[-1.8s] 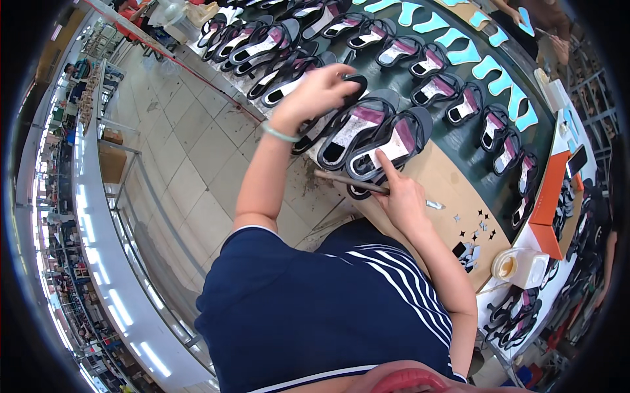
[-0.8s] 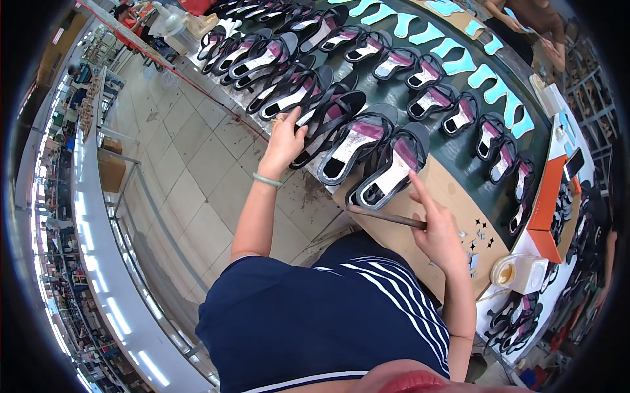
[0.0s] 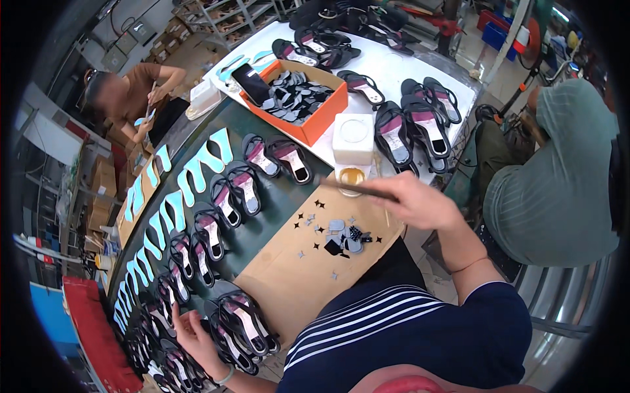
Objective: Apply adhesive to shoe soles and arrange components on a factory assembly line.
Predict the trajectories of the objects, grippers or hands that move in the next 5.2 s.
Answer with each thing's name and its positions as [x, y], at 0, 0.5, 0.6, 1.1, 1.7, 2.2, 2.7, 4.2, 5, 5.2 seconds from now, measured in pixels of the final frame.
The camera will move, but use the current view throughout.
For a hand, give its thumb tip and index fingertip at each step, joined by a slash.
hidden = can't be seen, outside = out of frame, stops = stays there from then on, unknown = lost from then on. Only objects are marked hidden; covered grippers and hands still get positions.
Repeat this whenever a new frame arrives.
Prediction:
long-handled glue brush: [359, 190] [369, 74] [364, 80] [372, 38] [390, 129] [372, 148] [379, 141] [333, 205] [322, 212] [322, 211]
black strappy sandal with white insole: [361, 86] [361, 86] [362, 86] [364, 54] [255, 203] [235, 204] [243, 196] [285, 199] stops
left hand: [192, 314]/[176, 303] [267, 265]/[258, 251] [265, 263]/[257, 250] [267, 212]/[260, 200] [224, 215]/[257, 186] [211, 212]/[237, 189] [223, 202]/[241, 182] [260, 194]/[293, 183] [262, 196]/[288, 181] [263, 196]/[288, 181]
right hand: [378, 203]/[362, 189] [384, 82]/[384, 80] [369, 92]/[378, 86] [377, 59]/[393, 60] [377, 108]/[361, 127] [347, 155]/[358, 167] [358, 137]/[365, 160] [309, 197]/[301, 187] [292, 199]/[285, 190] [293, 200]/[286, 190]

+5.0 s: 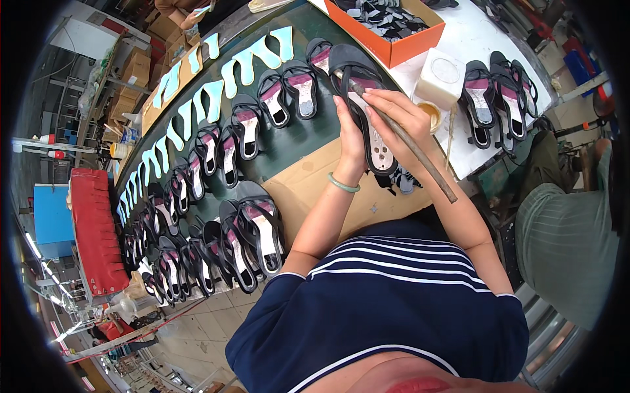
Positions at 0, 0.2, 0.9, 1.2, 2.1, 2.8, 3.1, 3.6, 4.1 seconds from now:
long-handled glue brush: [404, 138] [404, 136] [400, 136] [400, 136] [395, 153] [403, 173] [425, 153] [398, 138] [402, 125]
black strappy sandal with white insole: [364, 110] [364, 110] [360, 110] [357, 110] [343, 103] [331, 103] [336, 106] [344, 106] [348, 109]
left hand: [335, 97]/[369, 92] [335, 98]/[368, 92] [330, 99]/[359, 90] [326, 101]/[353, 88] [317, 112]/[341, 95] [312, 126]/[328, 102] [313, 119]/[330, 95] [313, 101]/[344, 84] [316, 102]/[347, 86]
right hand: [374, 111]/[371, 98] [375, 112]/[372, 98] [382, 115]/[379, 103] [382, 116]/[381, 104] [378, 121]/[380, 109] [379, 133]/[383, 124] [388, 130]/[388, 121] [374, 113]/[373, 101] [375, 107]/[375, 97]

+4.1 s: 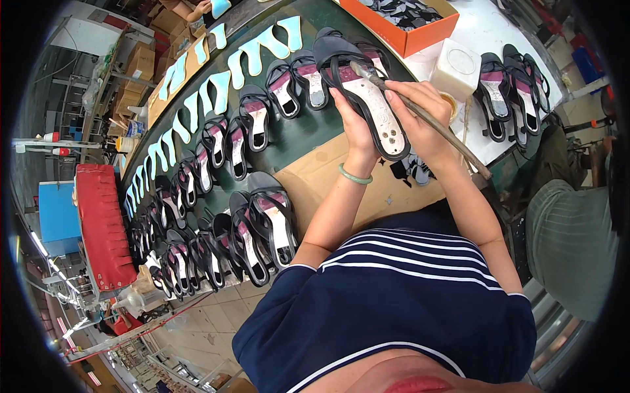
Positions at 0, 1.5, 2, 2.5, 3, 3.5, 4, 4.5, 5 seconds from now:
long-handled glue brush: [421, 116] [440, 93] [445, 66] [453, 46] [452, 36] [461, 56] [472, 93] [461, 153] [489, 118]
black strappy sandal with white insole: [364, 98] [379, 101] [381, 104] [383, 102] [379, 102] [377, 95] [364, 82] [347, 76] [367, 66]
left hand: [331, 90]/[363, 74] [347, 91]/[390, 85] [351, 91]/[396, 90] [351, 90]/[393, 90] [346, 91]/[383, 85] [336, 93]/[381, 85] [326, 83]/[357, 66] [311, 71]/[340, 47] [323, 51]/[367, 38]
right hand: [393, 97]/[393, 86] [401, 82]/[399, 72] [413, 68]/[406, 60] [416, 57]/[409, 53] [415, 55]/[409, 49] [422, 66]/[418, 65] [429, 91]/[427, 87] [429, 135]/[430, 129] [458, 125]/[453, 116]

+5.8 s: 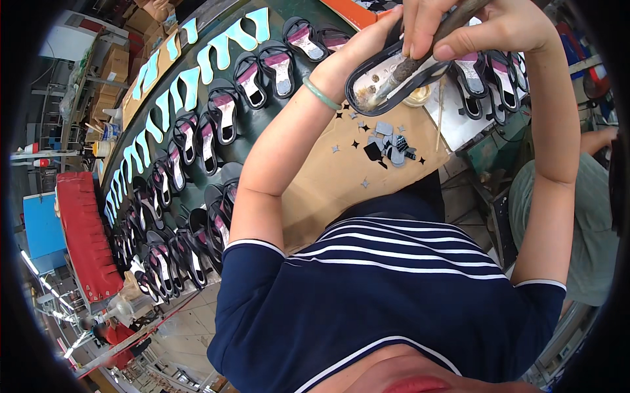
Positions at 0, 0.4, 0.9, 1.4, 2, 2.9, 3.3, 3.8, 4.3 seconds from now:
long-handled glue brush: [438, 37] [438, 38] [449, 45] [482, 50] [502, 67] [528, 84] [503, 99] [492, 91] [432, 122]
black strappy sandal with white insole: [408, 67] [420, 84] [415, 94] [408, 96] [398, 101] [406, 115] [408, 39] [373, 20] [350, 31]
left hand: [406, 26]/[424, 48] [413, 53]/[444, 55] [424, 66]/[437, 69] [418, 50]/[435, 62] [415, 50]/[429, 74] [430, 65]/[438, 95] [390, 4]/[425, 20] [335, 15]/[373, 5] [314, 30]/[352, 13]
right hand: [439, 55]/[416, 49] [438, 60]/[413, 57] [450, 69]/[424, 61] [474, 76]/[453, 65] [490, 87]/[473, 78] [501, 108]/[484, 108] [459, 59]/[452, 47] [459, 63]/[459, 49] [411, 96]/[412, 83]

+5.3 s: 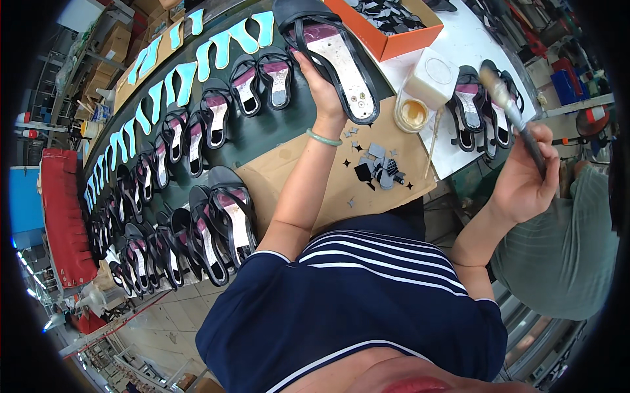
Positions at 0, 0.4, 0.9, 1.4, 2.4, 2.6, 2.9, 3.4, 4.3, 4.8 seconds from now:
long-handled glue brush: [527, 138] [473, 150] [416, 169] [413, 176] [422, 188] [426, 187] [466, 149] [460, 127] [417, 182] [411, 185]
black strappy sandal with white insole: [330, 59] [319, 62] [284, 70] [276, 73] [270, 75] [269, 75] [274, 70] [294, 63] [280, 70] [272, 76]
left hand: [292, 56]/[328, 39] [283, 64]/[314, 40] [252, 92]/[275, 48] [245, 101]/[260, 52] [242, 109]/[249, 61] [243, 111]/[250, 62] [245, 101]/[256, 54] [259, 69]/[281, 39] [250, 100]/[265, 49] [242, 111]/[256, 61]
right hand: [557, 167]/[544, 148] [484, 150]/[460, 134] [395, 149]/[394, 134] [393, 155]/[396, 139] [395, 159]/[405, 145] [398, 159]/[407, 146] [449, 135]/[442, 132] [437, 124]/[433, 117] [398, 165]/[402, 149] [391, 163]/[399, 149]

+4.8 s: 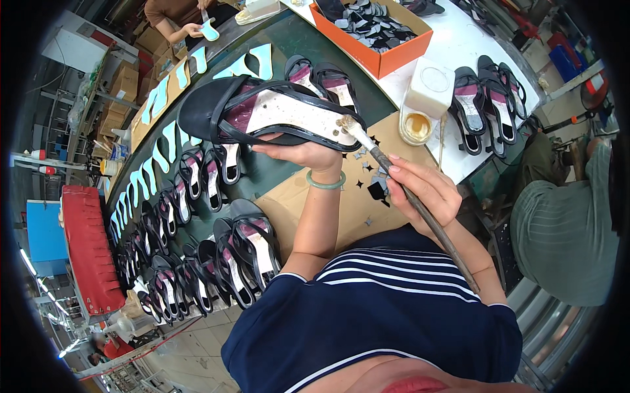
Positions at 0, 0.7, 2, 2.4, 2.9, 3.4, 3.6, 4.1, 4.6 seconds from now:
long-handled glue brush: [413, 201] [423, 206] [387, 144] [396, 104] [352, 100] [461, 79] [493, 109] [414, 129] [402, 110]
black strappy sandal with white insole: [274, 114] [271, 117] [269, 112] [276, 118] [309, 107] [314, 107] [319, 108] [330, 104] [336, 105]
small grey heel pad: hidden hidden [397, 165] [385, 143] [336, 146] [340, 140] [343, 141] [354, 146] [359, 153]
left hand: [250, 150]/[257, 101] [249, 157]/[255, 103] [238, 115]/[254, 90] [245, 117]/[264, 94] [275, 110]/[303, 89] [279, 105]/[317, 86] [288, 103]/[323, 87] [299, 98]/[337, 87] [302, 100]/[344, 88]
right hand: [393, 182]/[398, 169] [396, 184]/[406, 169] [397, 166]/[399, 160] [385, 145]/[390, 142] [343, 142]/[349, 140] [424, 76]/[411, 75] [518, 75]/[469, 49] [381, 116]/[372, 104] [371, 102]/[361, 92]

